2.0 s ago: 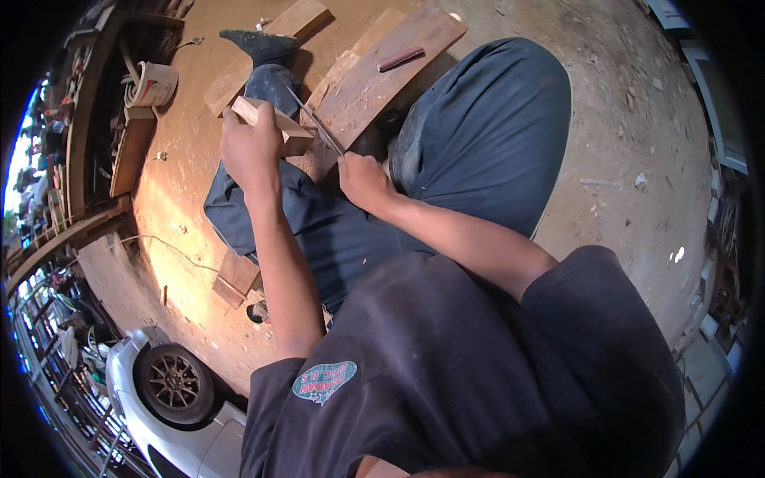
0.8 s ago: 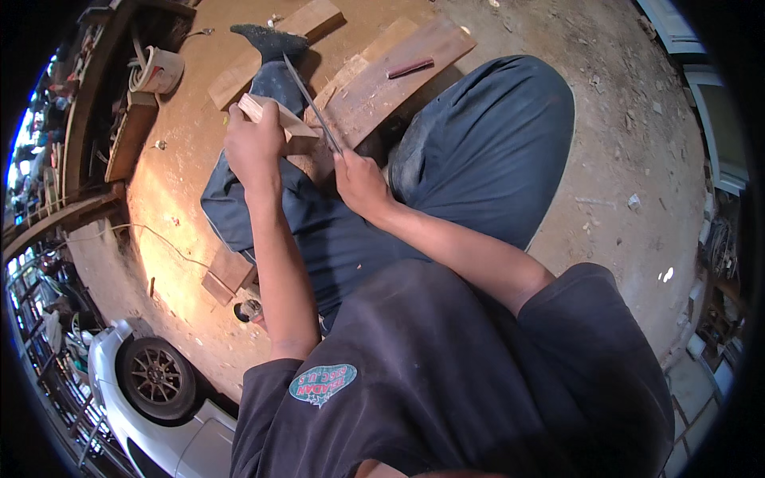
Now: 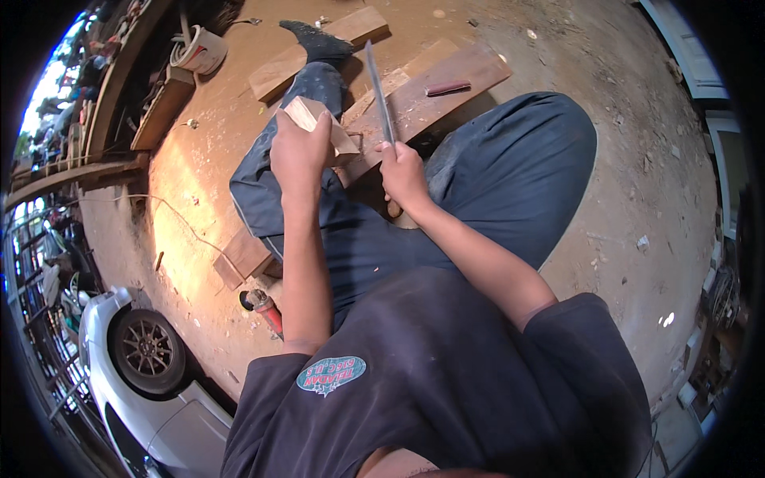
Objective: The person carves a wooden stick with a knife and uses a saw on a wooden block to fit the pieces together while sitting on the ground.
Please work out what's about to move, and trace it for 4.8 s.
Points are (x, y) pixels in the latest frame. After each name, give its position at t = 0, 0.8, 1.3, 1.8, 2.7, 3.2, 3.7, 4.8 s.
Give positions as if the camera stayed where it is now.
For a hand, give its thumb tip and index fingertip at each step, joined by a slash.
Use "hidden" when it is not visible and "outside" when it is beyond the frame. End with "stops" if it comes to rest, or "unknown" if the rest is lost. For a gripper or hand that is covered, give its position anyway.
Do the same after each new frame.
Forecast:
drilled wooden block with protruding stick: (327, 129) (322, 129) (320, 131) (313, 139) (297, 160) (306, 167) (337, 173) (299, 161)
long knife with wooden handle: (386, 123) (368, 144) (351, 138) (372, 138) (373, 142) (411, 123) (496, 62) (404, 126)
left hand: (324, 114)/(281, 115) (305, 109)/(285, 118) (304, 108)/(285, 119) (294, 122)/(279, 129) (286, 149)/(278, 153) (308, 175)/(298, 164) (327, 195)/(323, 172) (302, 176)/(305, 163)
right hand: (384, 146)/(379, 154) (372, 163)/(377, 173) (368, 167)/(373, 176) (377, 166)/(381, 175) (369, 159)/(373, 172) (408, 133)/(411, 149) (493, 51)/(497, 61) (401, 131)/(399, 151)

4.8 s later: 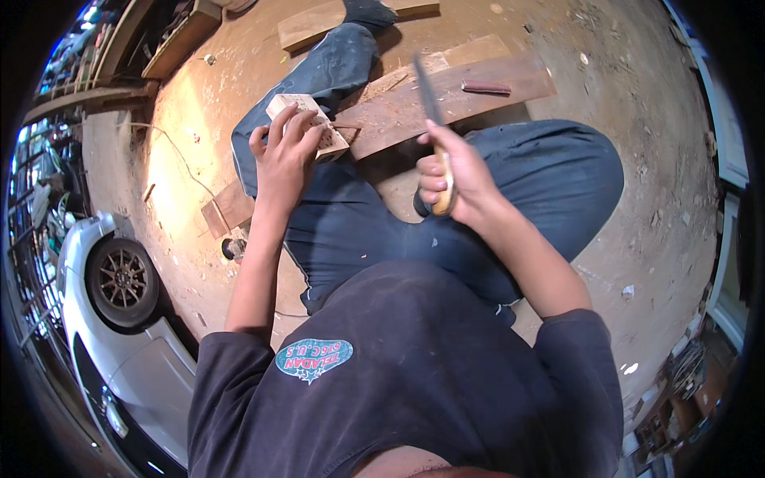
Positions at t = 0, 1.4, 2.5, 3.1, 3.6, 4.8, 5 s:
drilled wooden block with protruding stick: (313, 125) (325, 126) (344, 88) (350, 87) (350, 86) stops
long knife with wooden handle: (435, 119) (359, 133) (403, 109) (385, 111) (399, 115) (384, 117) (386, 109)
left hand: (313, 143)/(319, 130) (311, 119)/(310, 86) (345, 82)/(324, 56) (352, 84)/(329, 58) (351, 80)/(326, 57) (345, 79)/(320, 59) (343, 81)/(320, 62)
right hand: (431, 123)/(423, 143) (371, 156)/(385, 177) (409, 135)/(407, 158) (394, 143)/(394, 162) (397, 142)/(394, 158) stops

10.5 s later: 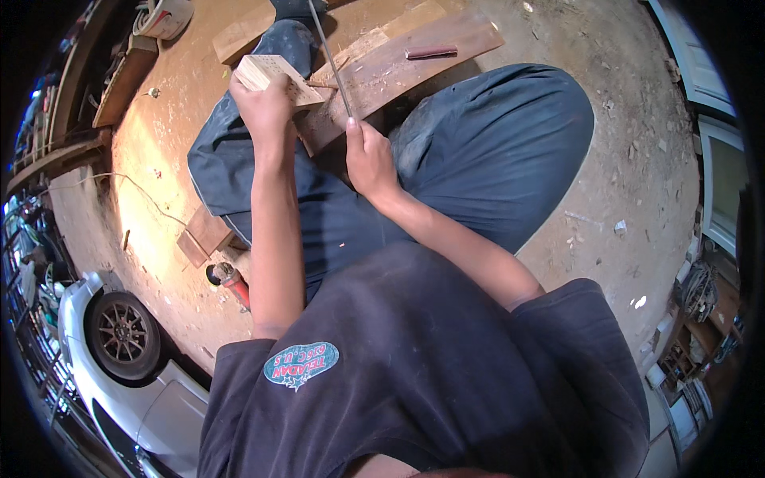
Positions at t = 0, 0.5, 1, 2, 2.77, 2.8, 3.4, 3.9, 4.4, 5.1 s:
drilled wooden block with protruding stick: (283, 79) (282, 82) (284, 80) (285, 78) (276, 88) (271, 88) (262, 91) stops
long knife with wooden handle: (342, 91) (337, 95) (338, 99) (344, 104) (339, 111) (338, 109) (325, 115) (334, 114) (334, 115) (324, 107)
left hand: (283, 72)/(254, 61) (282, 73)/(252, 63) (282, 74)/(253, 65) (283, 73)/(253, 63) (270, 81)/(254, 71) (266, 82)/(250, 72) (258, 82)/(233, 77) (256, 82)/(236, 77) (258, 84)/(233, 79) (254, 84)/(240, 79)
right hand: (350, 123)/(352, 143) (350, 126)/(352, 146) (348, 126)/(352, 145) (347, 129)/(354, 148) (353, 131)/(358, 150) (352, 131)/(357, 149) (340, 136)/(349, 154) stops

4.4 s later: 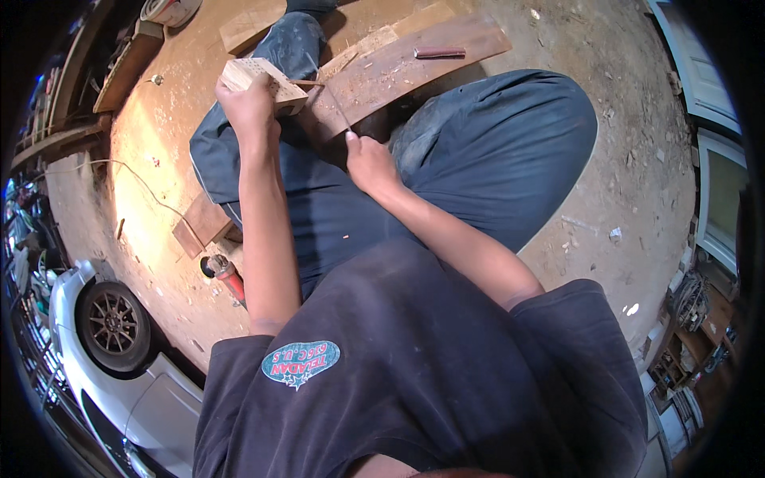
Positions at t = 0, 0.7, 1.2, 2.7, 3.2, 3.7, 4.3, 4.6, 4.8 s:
long knife with wooden handle: (339, 110) (330, 101) (321, 105) (336, 106) (338, 109) stops

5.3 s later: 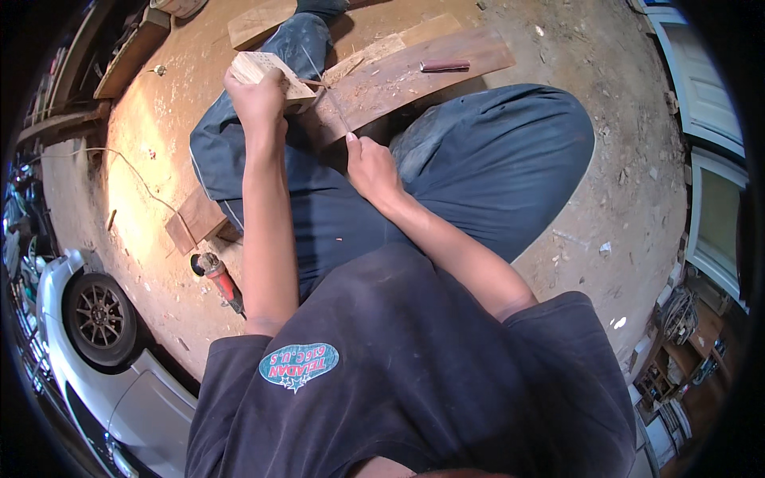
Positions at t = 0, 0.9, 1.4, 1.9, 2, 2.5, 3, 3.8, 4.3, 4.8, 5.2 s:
drilled wooden block with protruding stick: (277, 76) (261, 111) (169, 185) (140, 230) (143, 234) (112, 352) (80, 378) (74, 248) (53, 236) (69, 259) (90, 219)
long knife with wooden handle: (338, 111) (376, 89) (399, 87) (395, 77) (388, 80) (325, 95) stops
left hand: (272, 69)/(251, 61) (254, 110)/(242, 95) (154, 206)/(154, 146) (145, 261)/(127, 220) (153, 271)/(126, 231) (115, 352)/(98, 309) (111, 386)/(86, 372) (114, 234)/(50, 229) (76, 280)/(47, 249) (53, 272)/(64, 223) (65, 233)/(93, 162)
right hand: (349, 135)/(355, 156) (387, 107)/(376, 135) (413, 96)/(430, 95) (444, 70)/(442, 59) (431, 64)/(431, 52) (117, 191)/(96, 175) (48, 254)/(24, 227) outside outside outside outside

